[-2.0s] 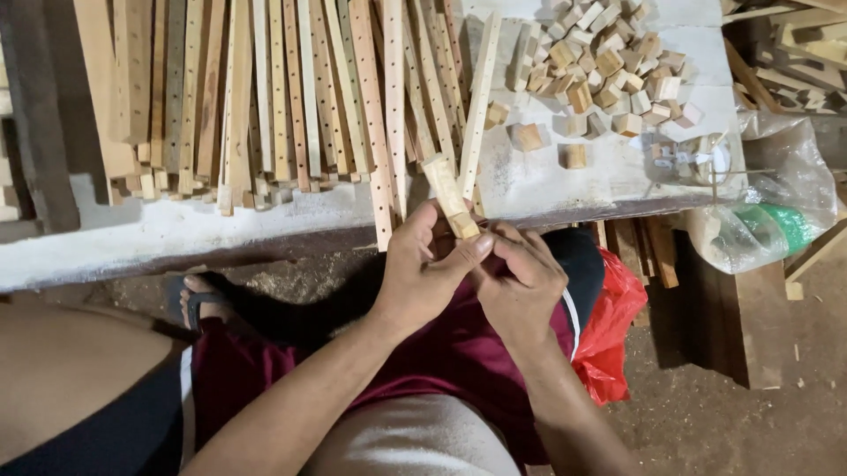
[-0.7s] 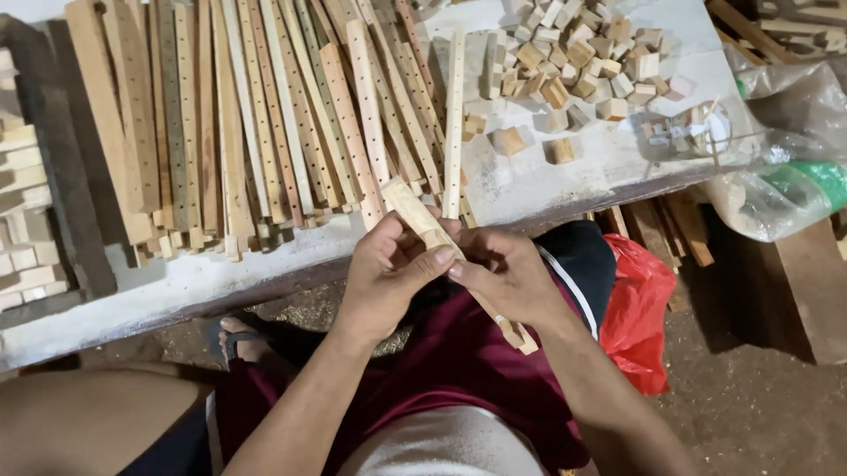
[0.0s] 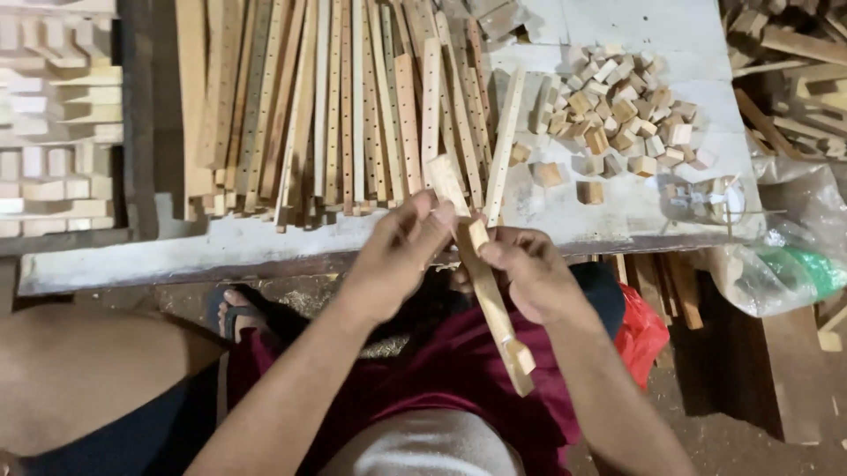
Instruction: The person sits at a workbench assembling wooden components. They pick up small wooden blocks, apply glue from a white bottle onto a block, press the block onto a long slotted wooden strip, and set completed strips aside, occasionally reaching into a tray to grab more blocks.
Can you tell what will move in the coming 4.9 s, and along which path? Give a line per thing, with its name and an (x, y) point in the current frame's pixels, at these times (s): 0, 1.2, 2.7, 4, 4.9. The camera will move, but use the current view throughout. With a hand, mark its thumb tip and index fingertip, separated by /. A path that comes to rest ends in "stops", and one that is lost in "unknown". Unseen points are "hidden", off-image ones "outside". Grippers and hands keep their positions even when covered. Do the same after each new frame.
wooden strip with two glued blocks: (482, 275) outside outside outside outside
left hand: (437, 210)/(444, 210) outside outside outside outside
right hand: (463, 247)/(470, 262) (214, 186)/(222, 168) outside outside outside

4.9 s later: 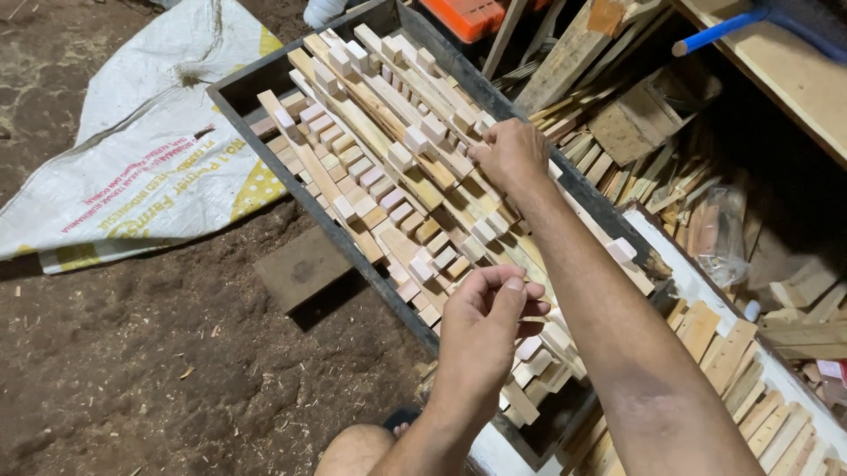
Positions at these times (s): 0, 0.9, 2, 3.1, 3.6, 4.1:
left hand: (518, 280)/(529, 275) (701, 420)/(691, 404) outside outside outside outside
right hand: (467, 153)/(476, 151) (706, 473)/(687, 443) outside outside outside outside

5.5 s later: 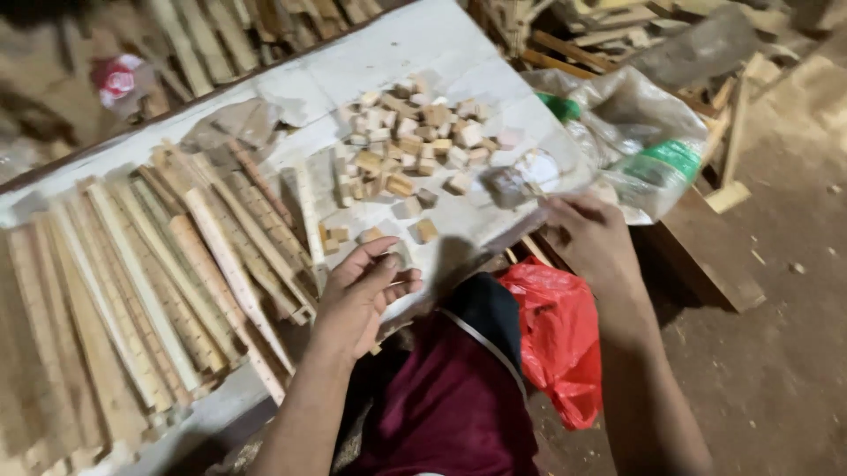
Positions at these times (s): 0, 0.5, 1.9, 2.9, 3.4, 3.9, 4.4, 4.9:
small pale wooden block: (397, 257) (316, 316) (338, 291) hidden hidden (370, 284) stops
small whitish wooden block: hidden (385, 277) (385, 277) (400, 285) (407, 289) (365, 338) (351, 344) (349, 344)
thin glue applicator stick: (535, 189) (381, 308) (424, 265) (458, 259) (447, 294) (413, 322) (405, 334) (404, 345)
left hand: (394, 263)/(398, 243) (297, 321)/(326, 284) (342, 303)/(345, 277) (387, 286)/(406, 249) (410, 313)/(403, 271) (367, 372)/(358, 321) (352, 377)/(341, 326) (349, 378)/(340, 327)
right hand: (546, 210)/(542, 207) (402, 320)/(394, 312) (446, 286)/(442, 277) (472, 280)/(468, 272) (470, 309)/(464, 300) (429, 337)/(425, 316) (424, 354)/(421, 335) (418, 365)/(414, 347)

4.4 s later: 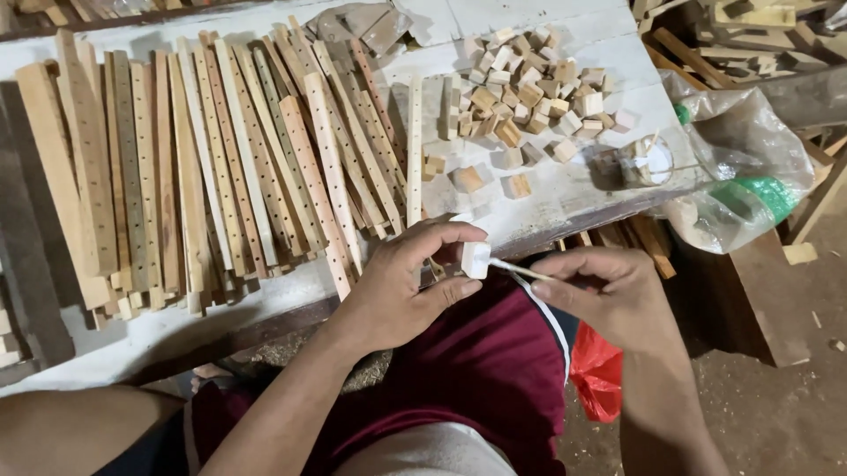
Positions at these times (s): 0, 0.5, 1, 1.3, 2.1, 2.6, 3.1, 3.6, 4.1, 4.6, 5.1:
pale drilled wooden strip: (332, 169) (332, 169) (332, 169) (332, 169) (332, 169) (332, 169) (332, 169) (332, 169) (346, 177) (444, 284) (438, 291)
small whitish wooden block: (475, 259) (474, 259) (477, 266) (477, 256) (458, 246) (532, 211) (579, 183) (460, 170) (455, 192) (475, 237) (458, 252)
thin glue applicator stick: (517, 270) (516, 278) (522, 268) (503, 276) (659, 173) stops
left hand: (482, 287)/(482, 236) (478, 288)/(481, 236) (482, 292)/(486, 242) (482, 288)/(476, 242) (473, 264)/(460, 235) (555, 233)/(534, 193) (515, 262)/(490, 199) (352, 179)/(321, 167) (340, 175)/(338, 189) (437, 275)/(439, 274) (433, 289)/(417, 233)
right hand: (532, 294)/(535, 274) (525, 301)/(526, 283) (533, 288)/(533, 271) (519, 301)/(517, 284) (659, 191)/(662, 188) (654, 202)/(648, 214) (597, 194)/(575, 211) (469, 179)/(463, 195) (463, 199)/(461, 216) (485, 232)/(480, 244) (461, 261)/(466, 259)

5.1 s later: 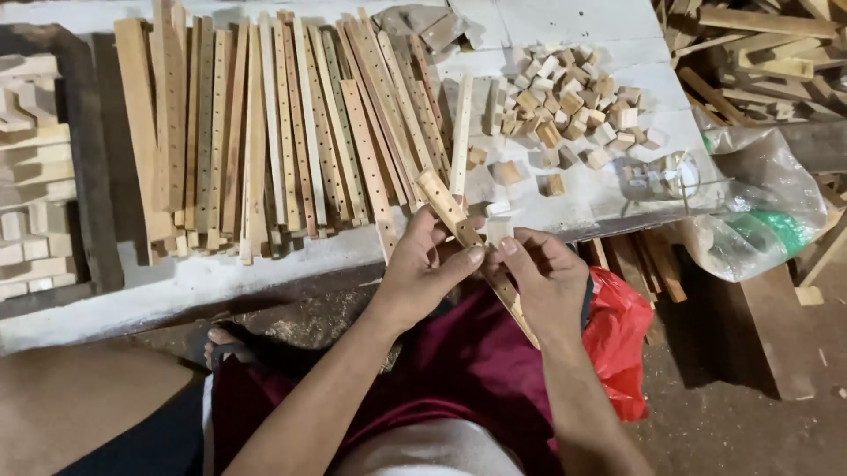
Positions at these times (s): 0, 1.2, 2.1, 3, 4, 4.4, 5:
pale drilled wooden strip: (482, 260) (472, 247) (411, 251) (320, 185) stops
pinkish drilled wooden strip: (371, 175) (371, 175) (371, 175) (371, 175) (435, 225) (456, 199) (463, 236)
small whitish wooden block: (499, 231) (505, 223) (478, 237) (403, 195) (471, 177) (496, 196) (485, 231)
left hand: (480, 255)/(466, 206) (451, 236)/(451, 216) (371, 192)/(380, 190) (308, 122)/(276, 103) (429, 252)/(424, 219) (474, 275)/(457, 274) (457, 257)/(446, 210)
right hand: (505, 236)/(508, 237) (513, 228)/(511, 228) (483, 244)/(485, 241) (408, 199)/(405, 203) (479, 179)/(467, 184) (503, 203)/(507, 200) (492, 241)/(501, 232)

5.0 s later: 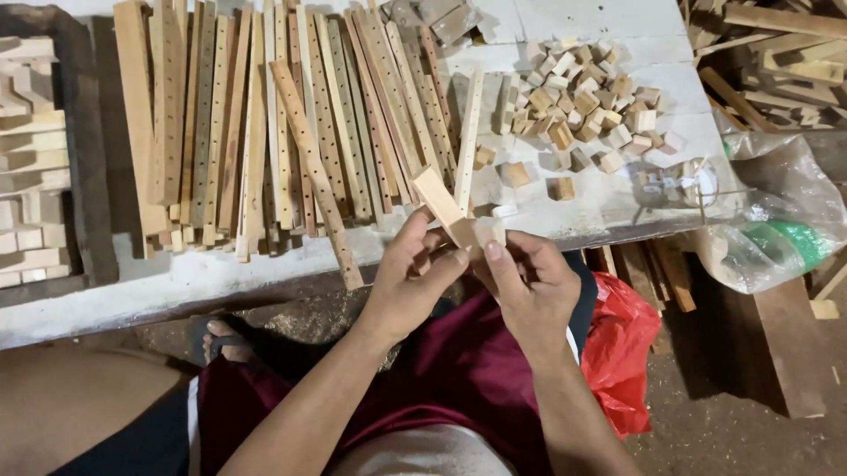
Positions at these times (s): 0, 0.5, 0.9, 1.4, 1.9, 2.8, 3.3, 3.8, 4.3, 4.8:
pinkish drilled wooden strip: (466, 238) (451, 235) (437, 233) (435, 228) (428, 228) (454, 220) (459, 233) (461, 231) (460, 238) (435, 237)
small whitish wooden block: (490, 233) (473, 240) (459, 238) (472, 237) (463, 232) (471, 229) (450, 241) (449, 240) (446, 241) (394, 227)
left hand: (459, 259)/(449, 209) (479, 264)/(458, 197) (471, 245)/(450, 217) (488, 260)/(448, 200) (482, 243)/(459, 206) (485, 269)/(452, 198) (472, 251)/(457, 214) (466, 250)/(453, 221) (466, 250)/(454, 222) (414, 235)/(343, 189)
right hand: (497, 244)/(506, 234) (487, 251)/(498, 244) (468, 246)/(481, 236) (476, 247)/(486, 234) (467, 240)/(471, 235) (465, 244)/(484, 225) (457, 249)/(462, 245) (458, 247)/(460, 247) (456, 246)/(459, 247) (481, 276)/(475, 270)

